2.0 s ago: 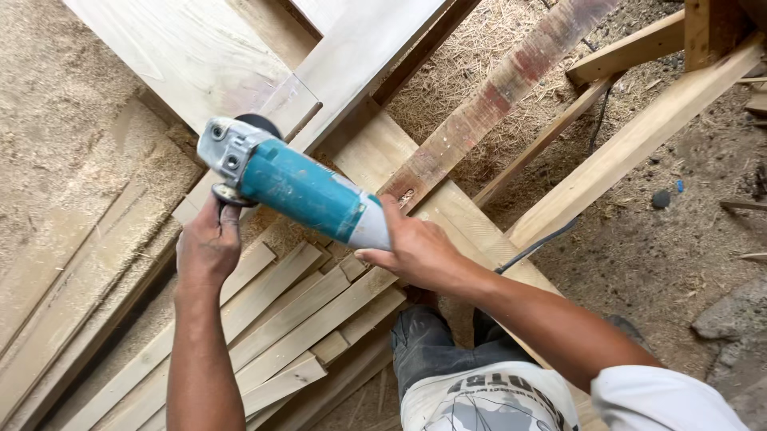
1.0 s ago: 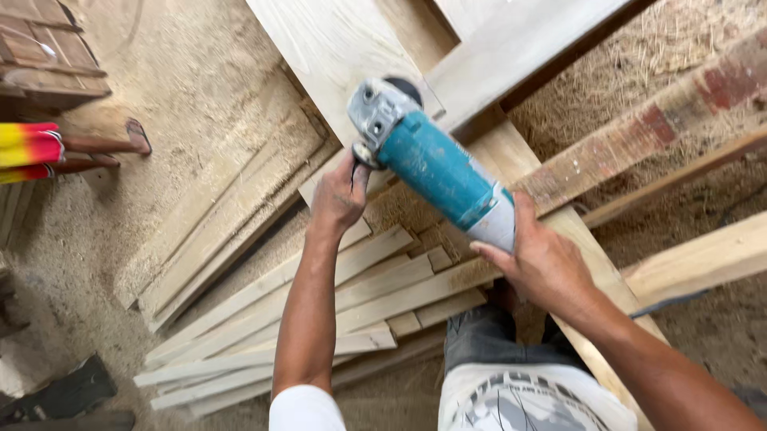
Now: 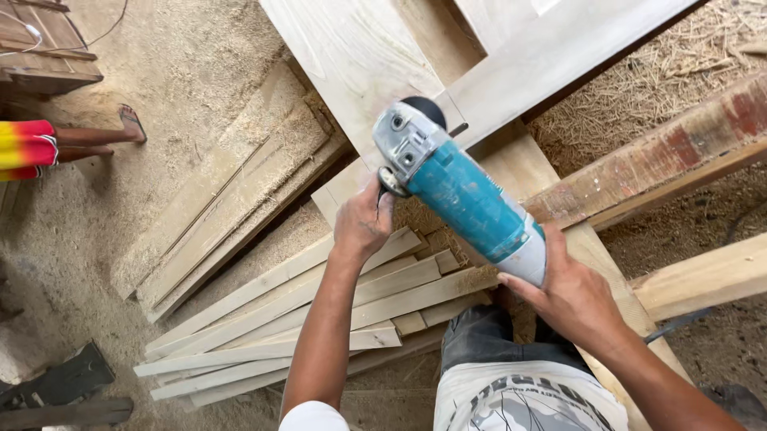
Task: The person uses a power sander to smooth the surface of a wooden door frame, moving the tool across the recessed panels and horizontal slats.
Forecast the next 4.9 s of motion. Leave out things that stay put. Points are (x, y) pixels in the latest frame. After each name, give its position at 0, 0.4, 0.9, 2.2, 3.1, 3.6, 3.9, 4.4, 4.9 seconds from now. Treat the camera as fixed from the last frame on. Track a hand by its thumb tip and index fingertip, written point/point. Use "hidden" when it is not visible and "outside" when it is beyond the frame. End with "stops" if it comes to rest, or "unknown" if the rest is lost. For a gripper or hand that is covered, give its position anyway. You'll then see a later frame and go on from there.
teal and grey power sander: (455, 190) (438, 203) (521, 183) (542, 179) (490, 177) (468, 190) (533, 167) (471, 208) (496, 209)
left hand: (389, 192)/(385, 165) (378, 209)/(373, 191) (442, 181)/(435, 167) (462, 171)/(451, 157) (417, 175)/(413, 159) (401, 196)/(394, 172) (451, 165)/(446, 156) (400, 211)/(396, 190) (426, 208)/(417, 197)
right hand: (503, 278)/(542, 227) (491, 285)/(525, 229) (567, 282)/(617, 230) (580, 279)/(636, 231) (534, 270)/(583, 215) (517, 282)/(558, 226) (574, 270)/(630, 223) (511, 298)/(555, 245) (537, 304)/(585, 252)

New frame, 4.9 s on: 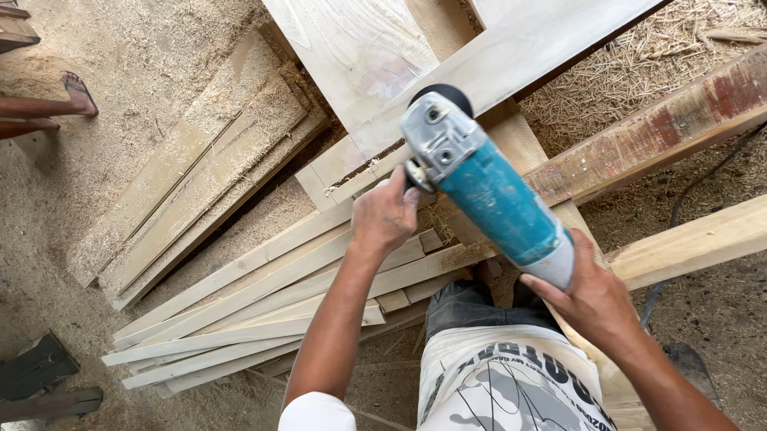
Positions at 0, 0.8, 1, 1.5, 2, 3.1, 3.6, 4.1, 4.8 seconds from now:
teal and grey power sander: (484, 188) (490, 187) (455, 194) (500, 173) (608, 96) (599, 89) (472, 171) (412, 212) (450, 204)
left hand: (414, 189)/(405, 177) (415, 185)/(410, 166) (387, 200)/(378, 191) (423, 172)/(416, 146) (515, 88)/(508, 55) (510, 86)/(493, 74) (405, 181)/(393, 171) (352, 224)/(349, 223) (390, 222)/(376, 216)
right hand: (524, 280)/(568, 228) (529, 277)/(573, 225) (501, 282)/(538, 228) (541, 267)/(588, 213) (633, 212)/(696, 167) (626, 209)/(688, 163) (529, 255)/(567, 205) (472, 285)/(498, 233) (508, 284)/(540, 235)

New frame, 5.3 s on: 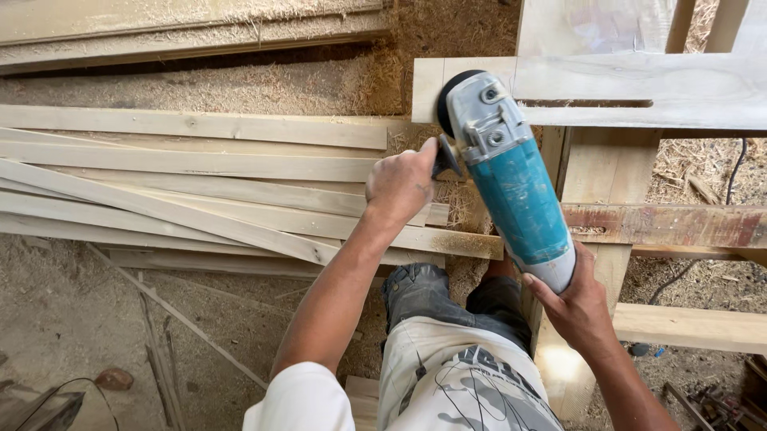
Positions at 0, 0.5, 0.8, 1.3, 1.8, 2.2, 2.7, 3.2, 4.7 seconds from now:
teal and grey power sander: (511, 182) (507, 188) (480, 189) (494, 194) (516, 183) (511, 169) (477, 144) (518, 153) (506, 144)
left hand: (426, 168)/(429, 152) (421, 169)/(425, 160) (400, 178)/(402, 161) (413, 175)/(414, 169) (438, 154)/(438, 152) (433, 143)/(432, 143) (394, 134)/(398, 121) (427, 138)/(438, 121) (422, 126)/(428, 117)
right hand: (527, 278)/(570, 243) (523, 284)/(566, 248) (503, 283)/(544, 244) (510, 291)/(551, 256) (524, 282)/(568, 253) (522, 268)/(568, 235) (499, 243)/(537, 211) (526, 255)/(572, 224) (516, 248)/(560, 212)

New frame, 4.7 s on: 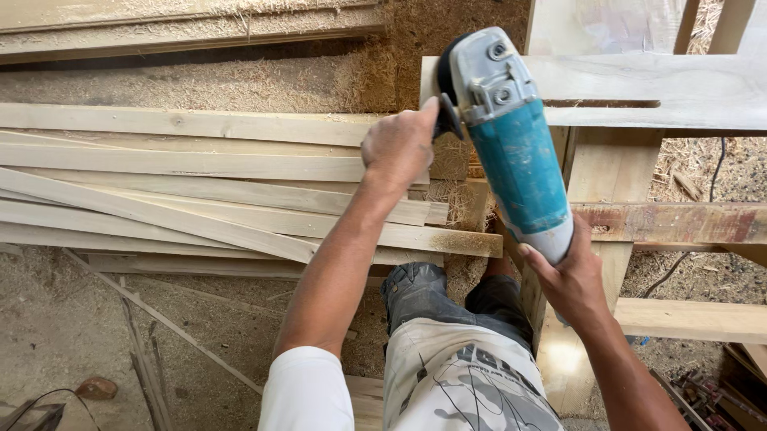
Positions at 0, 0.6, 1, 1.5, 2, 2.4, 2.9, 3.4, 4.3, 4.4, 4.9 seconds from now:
teal and grey power sander: (511, 144) (543, 141) (605, 149) (514, 147) (505, 164) (583, 192) (496, 178) (615, 193) (491, 150) (482, 149) (485, 140)
left hand: (424, 126)/(430, 116) (452, 125)/(461, 109) (515, 109)/(522, 103) (426, 132)/(435, 116) (430, 148)/(426, 137) (509, 151)/(507, 150) (427, 165)/(427, 146) (531, 148)/(545, 138) (405, 139)/(411, 123) (398, 139)/(402, 128) (401, 132)/(407, 120)
right hand: (522, 248)/(564, 211) (548, 248)/(594, 217) (589, 256)/(639, 232) (524, 252)/(569, 215) (524, 268)/(568, 229) (576, 293)/(622, 267) (516, 279)/(559, 237) (591, 295)/(638, 272) (507, 254)/(548, 215) (502, 251)/(544, 209) (505, 243)/(542, 209)

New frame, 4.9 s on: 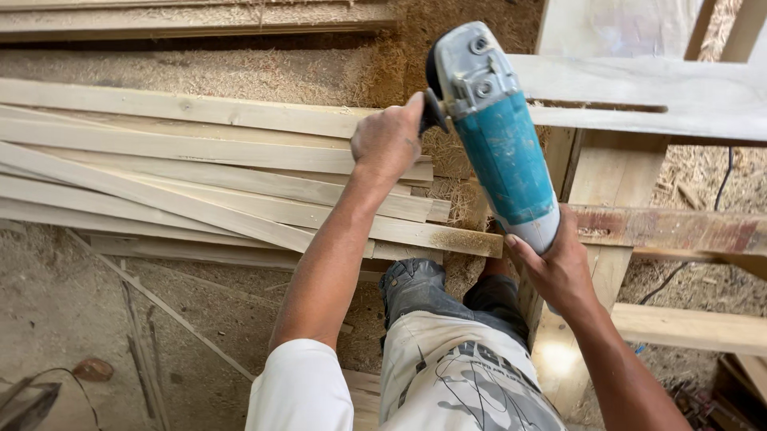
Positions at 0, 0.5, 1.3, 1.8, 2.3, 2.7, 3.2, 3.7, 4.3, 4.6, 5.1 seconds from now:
teal and grey power sander: (496, 135) (505, 134) (491, 154) (532, 168) (536, 133) (519, 132) (599, 147) (656, 161) (627, 152) (668, 157) (700, 165)
left hand: (412, 123)/(418, 111) (420, 117)/(426, 101) (406, 142)/(407, 136) (450, 147)/(447, 144) (453, 113)/(451, 111) (434, 121)/(436, 113) (511, 120)/(519, 107) (582, 109)/(579, 110) (537, 121)/(543, 112) (575, 117)/(587, 105) (623, 110)/(622, 110)
right hand: (510, 239)/(549, 208) (516, 240)/(559, 206) (508, 255)/(552, 215) (534, 269)/(587, 239) (540, 241)/(592, 212) (525, 239)/(575, 208) (583, 256)/(644, 234) (618, 264)/(672, 255) (605, 256)/(660, 239) (633, 263)/(695, 245) (645, 268)/(704, 259)

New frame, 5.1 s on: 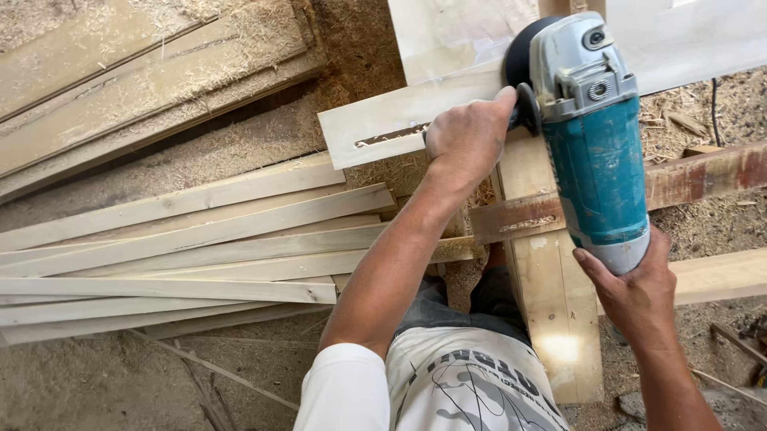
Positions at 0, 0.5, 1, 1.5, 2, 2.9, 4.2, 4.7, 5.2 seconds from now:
teal and grey power sander: (591, 140) (501, 162) (557, 154) (462, 180) (596, 185) (406, 213) (538, 361) outside outside
left hand: (497, 112)/(497, 112) (414, 160)/(422, 127) (464, 131)/(466, 125) (384, 186)/(385, 159) (516, 152)/(508, 154) (338, 217)/(337, 194) (470, 355)/(463, 344) outside/(623, 428) outside
right hand: (580, 252)/(640, 226) (517, 267)/(568, 223) (558, 260)/(615, 230) (492, 278)/(538, 233) (584, 290)/(645, 264) (438, 301)/(479, 252) (526, 421)/(584, 396) outside outside

